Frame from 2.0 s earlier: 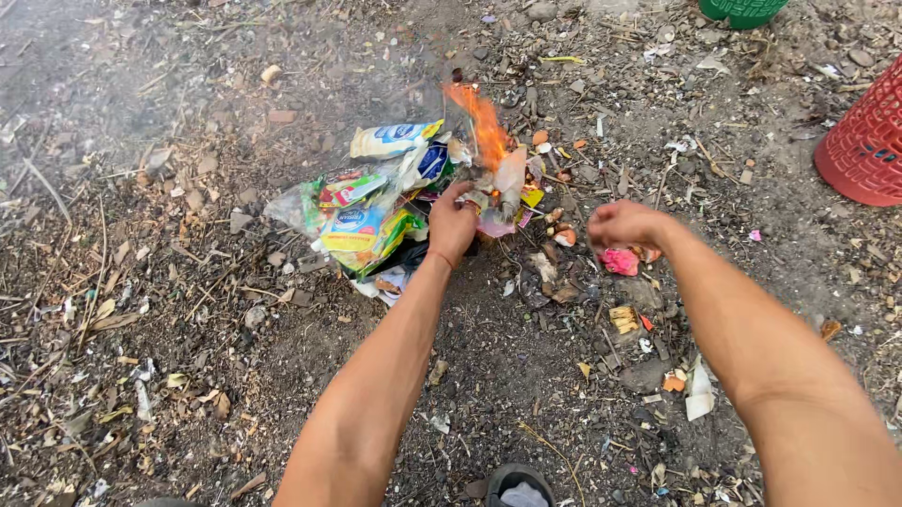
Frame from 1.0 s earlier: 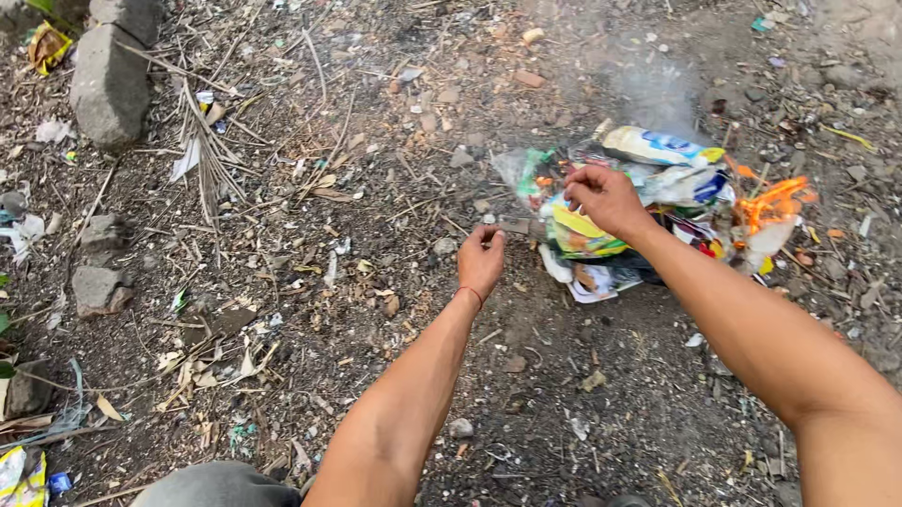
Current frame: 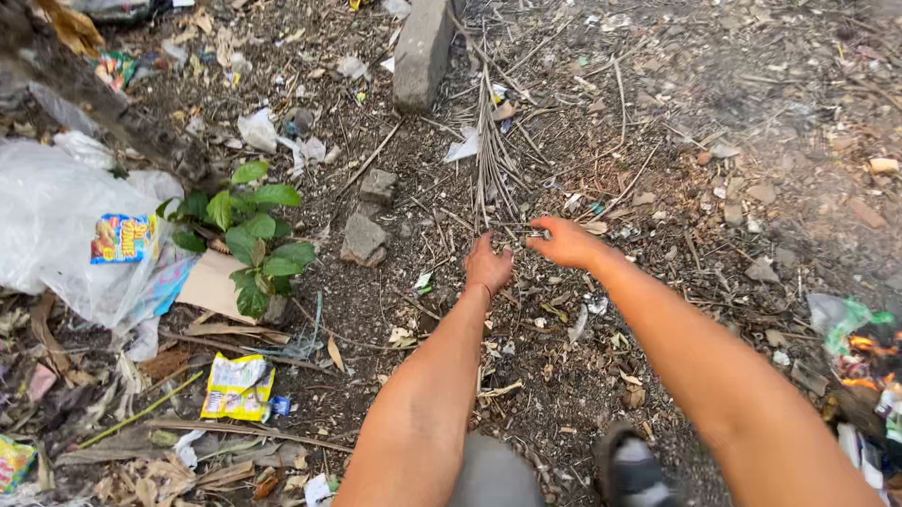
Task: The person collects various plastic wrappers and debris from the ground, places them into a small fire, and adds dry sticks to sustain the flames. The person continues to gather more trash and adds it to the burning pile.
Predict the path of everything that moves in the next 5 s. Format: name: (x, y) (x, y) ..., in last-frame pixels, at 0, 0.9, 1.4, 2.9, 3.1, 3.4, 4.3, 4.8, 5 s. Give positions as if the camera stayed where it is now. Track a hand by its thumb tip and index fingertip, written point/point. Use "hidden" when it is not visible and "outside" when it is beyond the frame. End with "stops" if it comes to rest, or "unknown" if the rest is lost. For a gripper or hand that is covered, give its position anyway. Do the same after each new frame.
dry palm frond sticks: (489, 151) (521, 158) (572, 213) outside outside outside outside outside outside
left hand: (509, 250)/(488, 231) (490, 232)/(480, 236) (634, 282)/(615, 271) outside outside outside outside outside outside
right hand: (530, 244)/(536, 223) (544, 203)/(538, 213) (673, 269)/(679, 291) outside outside outside outside outside outside

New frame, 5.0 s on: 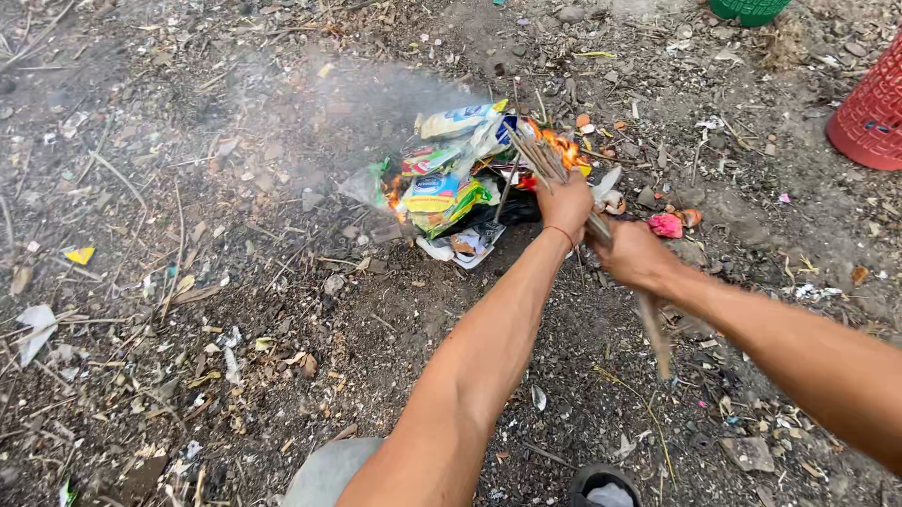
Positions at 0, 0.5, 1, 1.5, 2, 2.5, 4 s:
dry palm frond sticks: (598, 230) (616, 232) (600, 208) (599, 205) (602, 207) (609, 203) (633, 224)
left hand: (575, 168)/(564, 163) (612, 208)/(572, 202) (542, 263)/(530, 253) (547, 269)/(540, 264) (546, 278)/(537, 272) (548, 278)/(540, 273) (548, 295)/(541, 292)
right hand: (590, 244)/(596, 241) (619, 235)/(620, 241) (597, 196)/(604, 203) (596, 205)/(606, 190) (599, 206)/(606, 190) (608, 204)/(614, 189) (628, 222)/(632, 215)

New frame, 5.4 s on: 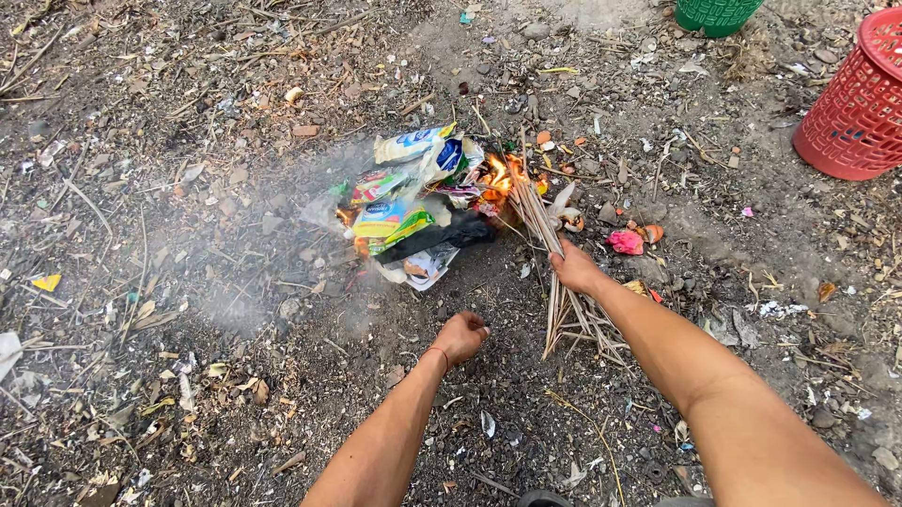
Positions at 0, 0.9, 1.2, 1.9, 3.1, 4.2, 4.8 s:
dry palm frond sticks: (554, 249) (554, 251) (549, 252) (557, 249) (531, 297) (456, 292) (445, 285)
left hand: (488, 331)/(481, 325) (489, 331)/(483, 324) (491, 308)/(476, 301) (481, 296)/(457, 286) (492, 325)/(478, 317) (437, 348)/(429, 312) (410, 333)/(415, 300)
right hand: (551, 255)/(558, 241) (551, 254)/(567, 239) (547, 255)/(563, 241) (553, 251)/(570, 235) (533, 312)/(552, 300) (439, 301)/(470, 303) (435, 288)/(475, 282)

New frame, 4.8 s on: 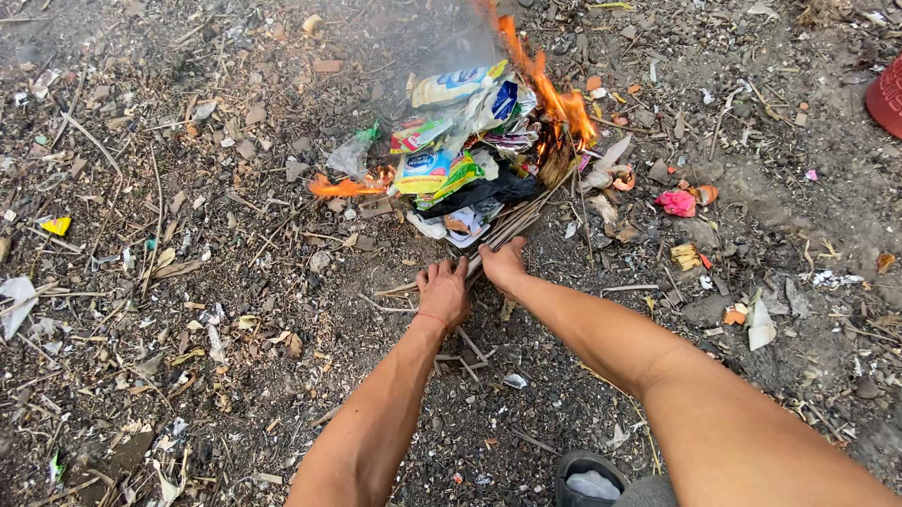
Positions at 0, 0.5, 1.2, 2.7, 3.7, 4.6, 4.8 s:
dry palm frond sticks: (493, 242) (487, 234) (499, 227) (523, 216) (527, 230) (515, 246) (507, 245)
single thin stick: (585, 225) (585, 225) (585, 225) (593, 205) (598, 222) hidden hidden
left hand: (457, 292)/(462, 257) (458, 282)/(462, 245) (478, 286)/(469, 246) (523, 269)/(518, 244) (526, 282)/(518, 259) (521, 283)/(510, 263) (520, 264)/(507, 251)
right hand: (482, 246)/(522, 240) (481, 235)/(516, 227) (494, 233)/(517, 230) (581, 234)/(601, 236) (581, 260)/(589, 261) (527, 293)/(530, 292) (522, 282)/(523, 284)

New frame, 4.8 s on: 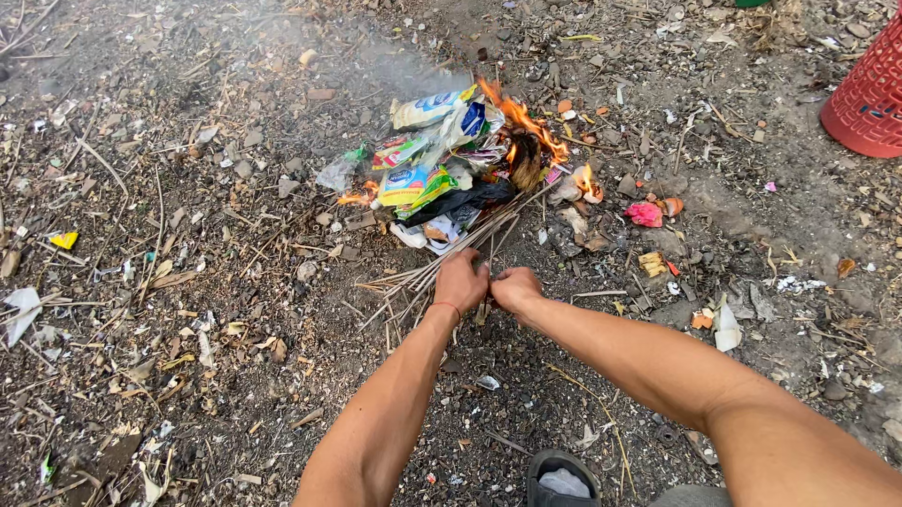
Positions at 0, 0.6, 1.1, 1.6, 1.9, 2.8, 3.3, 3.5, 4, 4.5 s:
dry palm frond sticks: (468, 245) (464, 246) (433, 264) (424, 263) (419, 249) (368, 270) hidden hidden hidden hidden
small yellow scrap: (63, 241) (63, 241) (63, 241) (63, 241) (63, 241) (63, 241) (63, 241) (63, 241) (63, 241) (25, 247)
left hand: (486, 266)/(476, 255) (467, 245)/(472, 255) (412, 251)/(417, 257) (412, 292)/(392, 270) (401, 268)/(391, 243) (190, 302)/(178, 291) (23, 390)/outside outside outside outside/(1, 301)
right hand: (492, 285)/(493, 287) (463, 265)/(466, 271) (438, 243)/(441, 254) (444, 262)/(444, 261) (452, 253)/(450, 245) (195, 308)/(173, 292) (11, 351)/(2, 320) outside/(5, 296) (53, 253)/(41, 248) outside/(3, 250)

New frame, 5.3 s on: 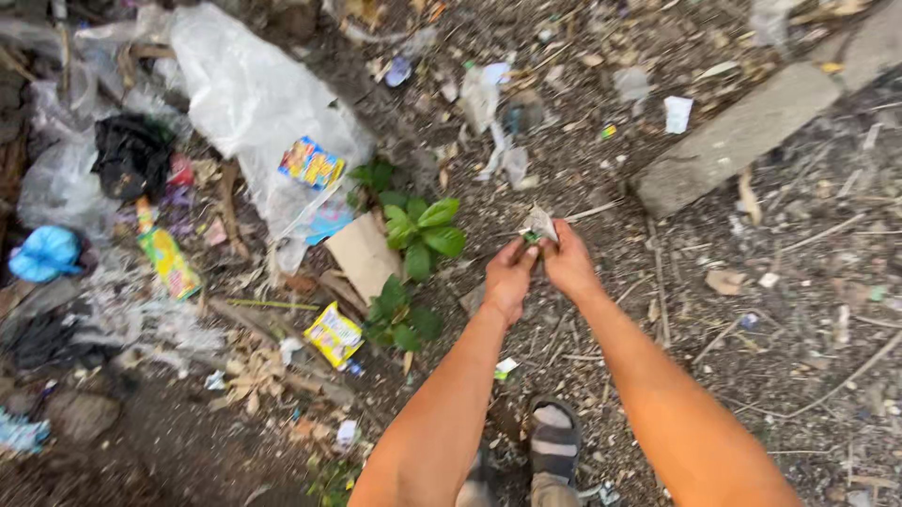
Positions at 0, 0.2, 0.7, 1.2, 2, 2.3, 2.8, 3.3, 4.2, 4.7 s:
white paper scrap: (540, 223) (519, 233) hidden hidden hidden hidden hidden hidden hidden hidden
crumpled whitish plastic bag: (479, 99) (479, 99) (479, 99) (491, 95) (413, 62) (450, 71) (662, 91) (640, 91) (696, 60) outside
twisted white plastic strip: (507, 159) (507, 159) (511, 154) (514, 122) hidden hidden hidden hidden hidden hidden
left hand: (532, 251)/(528, 240) (494, 234)/(508, 228) (494, 170)/(486, 160) (498, 126)/(492, 111) (481, 132)/(459, 118) (486, 125)/(457, 110) (559, 133)/(537, 114) (540, 153)/(531, 141) (610, 104)/(599, 75) (665, 70)/(678, 53)
right hand: (543, 242)/(546, 226) (501, 239)/(514, 231) (503, 175)/(517, 156) (513, 110)/(519, 103) (425, 73)/(429, 57) (463, 73)/(468, 47) (665, 104)/(675, 98) (656, 109)/(658, 99) (709, 76)/(725, 59) (767, 0)/outside

